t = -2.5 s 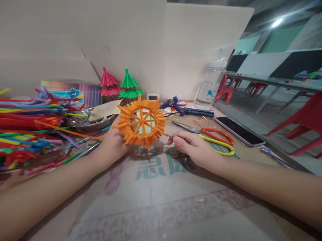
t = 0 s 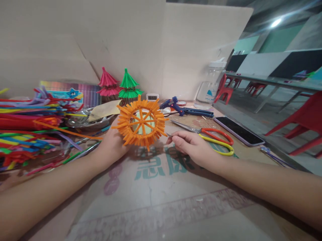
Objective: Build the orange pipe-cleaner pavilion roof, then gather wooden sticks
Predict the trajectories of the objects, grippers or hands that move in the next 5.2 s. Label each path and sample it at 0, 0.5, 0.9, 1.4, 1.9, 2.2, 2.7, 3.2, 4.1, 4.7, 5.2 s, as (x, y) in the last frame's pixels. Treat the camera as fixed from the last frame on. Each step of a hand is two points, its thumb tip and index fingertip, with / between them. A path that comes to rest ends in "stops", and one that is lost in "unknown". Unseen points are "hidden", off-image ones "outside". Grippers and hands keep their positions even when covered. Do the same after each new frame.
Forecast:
left hand: (135, 135)/(148, 133) (135, 136)/(144, 135) (134, 136)/(145, 134) (133, 136)/(144, 135) (137, 133)/(142, 131) (135, 133)/(142, 127) (137, 134)/(144, 128) (139, 133)/(142, 128) (138, 133)/(143, 127) (138, 133)/(142, 127) (139, 133)/(141, 125)

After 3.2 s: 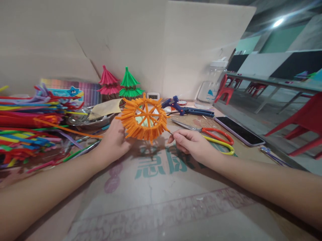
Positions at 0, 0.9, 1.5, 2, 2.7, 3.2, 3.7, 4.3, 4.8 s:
left hand: (139, 132)/(142, 127) (139, 131)/(144, 126) (138, 132)/(142, 125) (140, 132)/(141, 124) (139, 128)/(139, 119) (138, 127)/(139, 117) stops

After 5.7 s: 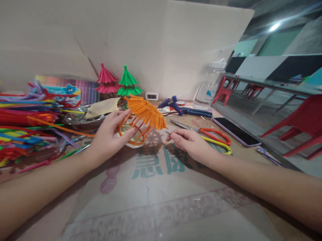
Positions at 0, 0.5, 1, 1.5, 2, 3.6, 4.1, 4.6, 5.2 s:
left hand: (137, 127)/(137, 116) (137, 128)/(137, 119) (138, 136)/(136, 128) (135, 134)/(139, 132) (140, 134)/(142, 132) (140, 134)/(143, 130) (137, 132)/(143, 128) stops

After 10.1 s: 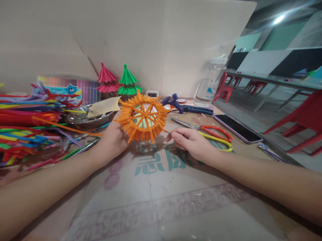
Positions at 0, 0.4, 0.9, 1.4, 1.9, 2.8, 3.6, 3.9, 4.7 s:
left hand: (140, 131)/(144, 129) (141, 131)/(144, 128) (139, 128)/(136, 114) stops

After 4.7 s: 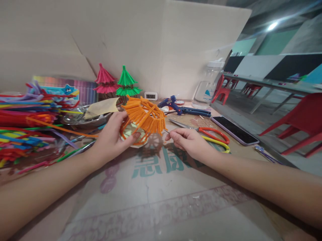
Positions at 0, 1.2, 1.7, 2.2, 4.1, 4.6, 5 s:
left hand: (139, 132)/(136, 117) (137, 130)/(134, 117) (138, 133)/(138, 126) (136, 134)/(140, 126) (142, 136)/(137, 129) (139, 135)/(145, 125) (136, 130)/(137, 124)
right hand: (167, 134)/(166, 142) (168, 135)/(165, 142) (170, 132)/(165, 139) (167, 142)/(165, 149) (168, 135)/(164, 141) (166, 140)/(165, 147) (169, 133)/(165, 140)

